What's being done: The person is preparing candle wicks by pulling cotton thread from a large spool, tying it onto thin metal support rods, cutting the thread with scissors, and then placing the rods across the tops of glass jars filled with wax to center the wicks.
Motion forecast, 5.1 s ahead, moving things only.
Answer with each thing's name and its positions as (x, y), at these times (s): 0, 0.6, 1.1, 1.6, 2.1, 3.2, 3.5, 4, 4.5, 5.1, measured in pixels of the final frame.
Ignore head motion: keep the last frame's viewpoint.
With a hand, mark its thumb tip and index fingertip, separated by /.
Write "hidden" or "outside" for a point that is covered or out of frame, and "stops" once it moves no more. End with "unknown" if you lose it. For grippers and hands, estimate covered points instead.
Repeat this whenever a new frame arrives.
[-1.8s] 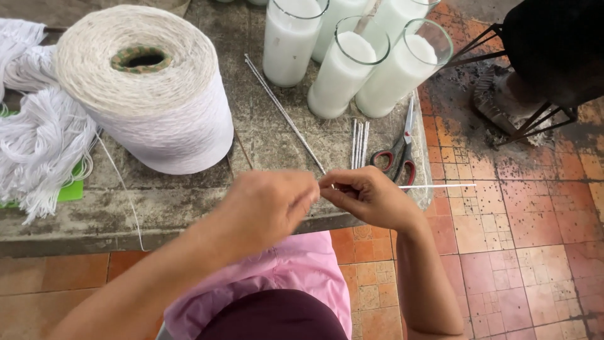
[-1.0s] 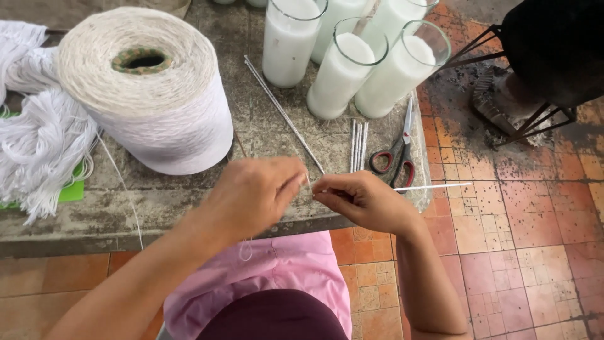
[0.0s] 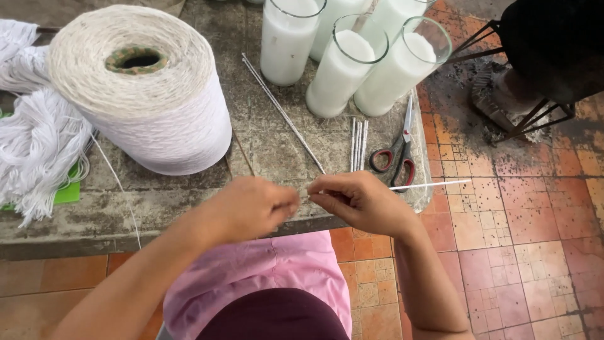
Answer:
long rod wrapped in white thread: (390, 188) (396, 191) (399, 192) (391, 199) (366, 203) (340, 222) (355, 225) (377, 205) (457, 256) (457, 228)
left hand: (291, 213)/(297, 208) (299, 184)/(304, 182) (298, 203)/(294, 210) (298, 193)/(303, 195) (296, 198)/(296, 206) (301, 179)/(318, 198) (330, 180)/(336, 197) (374, 208)/(365, 214) (397, 176)/(408, 156) (398, 168)/(398, 130)
right hand: (313, 195)/(308, 200) (313, 191)/(306, 192) (314, 185)/(310, 188) (301, 208)/(317, 220) (305, 183)/(310, 176) (327, 174)/(322, 172) (345, 174)/(336, 173) (361, 176)/(355, 181) (408, 241)/(402, 234) (455, 207)/(451, 206)

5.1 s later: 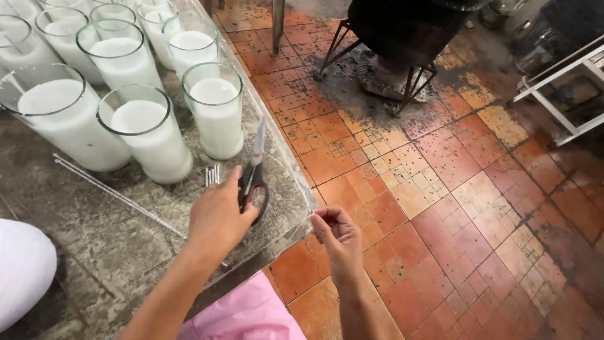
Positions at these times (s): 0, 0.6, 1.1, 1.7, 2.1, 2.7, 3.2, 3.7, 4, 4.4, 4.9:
scissors with red and black handles: (253, 173) (308, 288) (308, 250) (293, 220) (273, 211) (273, 203) (276, 215) (271, 203) (270, 240) (270, 202) (270, 202)
long rod wrapped in white thread: (326, 236) (340, 236) (323, 242) (310, 242) (313, 218) (330, 220) (348, 229) (294, 242) (249, 244) (140, 225) (130, 214)
left hand: (250, 205)/(238, 167) (311, 330)/(311, 292) (305, 286)/(313, 242) (292, 246)/(300, 227) (269, 253)/(260, 215) (247, 249)/(239, 201) (259, 261)/(258, 241) (251, 236)/(241, 214) (234, 234)/(250, 232) (134, 250)/(131, 225) (144, 239)/(132, 217)
right hand: (315, 218)/(314, 217) (337, 203)/(340, 201) (318, 217)/(319, 218) (304, 194)/(303, 194) (295, 184)/(299, 184) (289, 186)/(292, 186) (287, 184)/(290, 185) (274, 203)/(271, 189) (210, 171)/(209, 159) (117, 198)/(121, 182) (131, 226)/(126, 215)

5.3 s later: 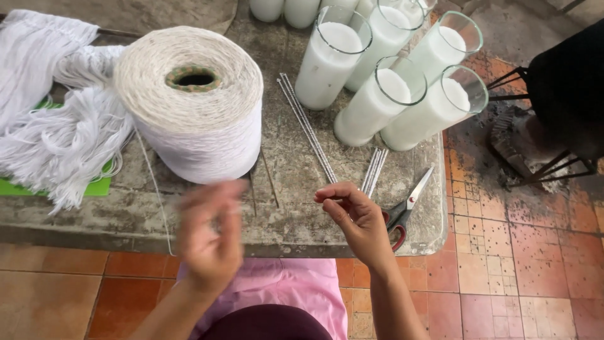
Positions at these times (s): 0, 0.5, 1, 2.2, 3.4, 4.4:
loose strand of white cotton thread: (159, 194) (278, 184) (299, 282) (259, 180) (275, 196) (155, 217)
left hand: (232, 202)/(230, 193) (289, 222)/(307, 188) (234, 211)/(188, 245) (155, 225)/(146, 196) (221, 219)/(232, 232) (239, 181)/(246, 177)
right hand: (328, 203)/(320, 195) (324, 207)/(272, 196) (406, 265)/(409, 309) (385, 148)/(390, 182) (308, 193)/(307, 224) (222, 162)/(266, 91)

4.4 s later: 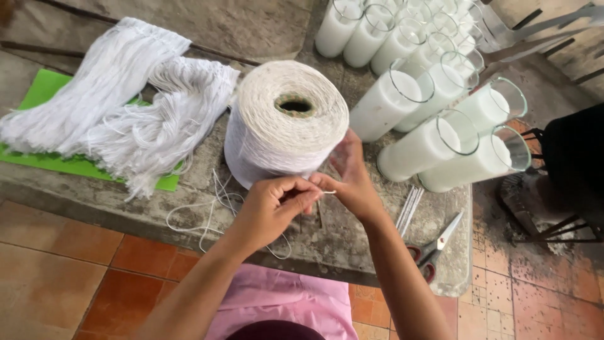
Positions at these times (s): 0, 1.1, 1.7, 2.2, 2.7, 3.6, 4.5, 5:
large spool of white thread: (284, 127) (242, 114) stops
thin bare brown metal rod: (320, 215) hidden hidden hidden hidden hidden (470, 174) (435, 230)
loose strand of white cotton thread: (217, 217) (210, 204) (222, 204) (213, 211) (209, 205) (220, 206) (227, 217) (215, 214)
left hand: (318, 198)/(322, 196) (306, 189)/(314, 186) (327, 187)/(334, 186) (307, 185)/(311, 182) (289, 183)/(296, 184) (295, 181)/(306, 180) (303, 188)/(314, 182) (308, 191)/(321, 179)
right hand: (302, 178)/(341, 122) (331, 201)/(334, 171) unknown

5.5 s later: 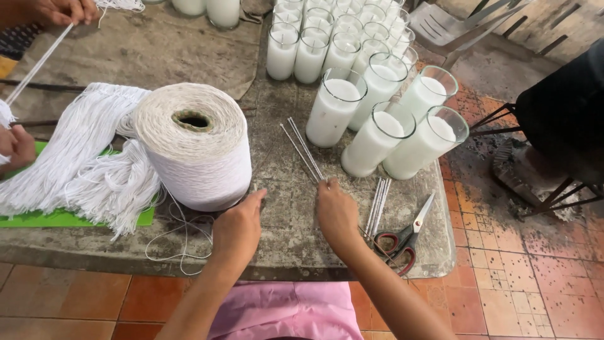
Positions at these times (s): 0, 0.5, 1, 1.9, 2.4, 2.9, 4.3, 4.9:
thin bare brown metal rod: (363, 231) (362, 216) (368, 200) (383, 212) (417, 218) (420, 216) (416, 223) (416, 229)
left hand: (258, 208)/(269, 192) (270, 199)/(271, 199) (276, 206)/(294, 183) (280, 198)/(288, 198) (319, 211)/(322, 214) (322, 226)/(325, 218) (317, 230)/(326, 223) (323, 234)/(322, 229)
right hand: (325, 199)/(323, 191) (318, 187)/(330, 184) (323, 179)/(324, 178) (345, 213)/(350, 216) (345, 219)/(342, 216) (340, 225)/(340, 215) (339, 226)/(333, 221) (334, 226)/(327, 218)

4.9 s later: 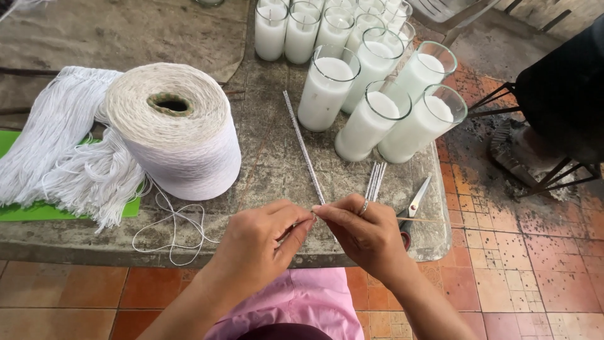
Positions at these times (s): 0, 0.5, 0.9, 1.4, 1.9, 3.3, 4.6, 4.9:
thin bare brown metal rod: (411, 218) (420, 215) (412, 214) (410, 207) (387, 206) (392, 201) (377, 203) (379, 202)
left hand: (313, 226)/(312, 220) (301, 206)/(305, 203) (304, 219)/(301, 231) (294, 206)/(298, 222) (290, 193)/(289, 202) (293, 213)/(297, 216) (287, 194)/(293, 210) (289, 204)/(293, 223)
right hand: (325, 217)/(317, 208) (329, 219)/(314, 215) (317, 221)/(313, 215) (311, 214)/(307, 219) (313, 211)/(303, 215) (320, 206)/(312, 211) (312, 208)/(305, 213) (305, 207)/(302, 212)

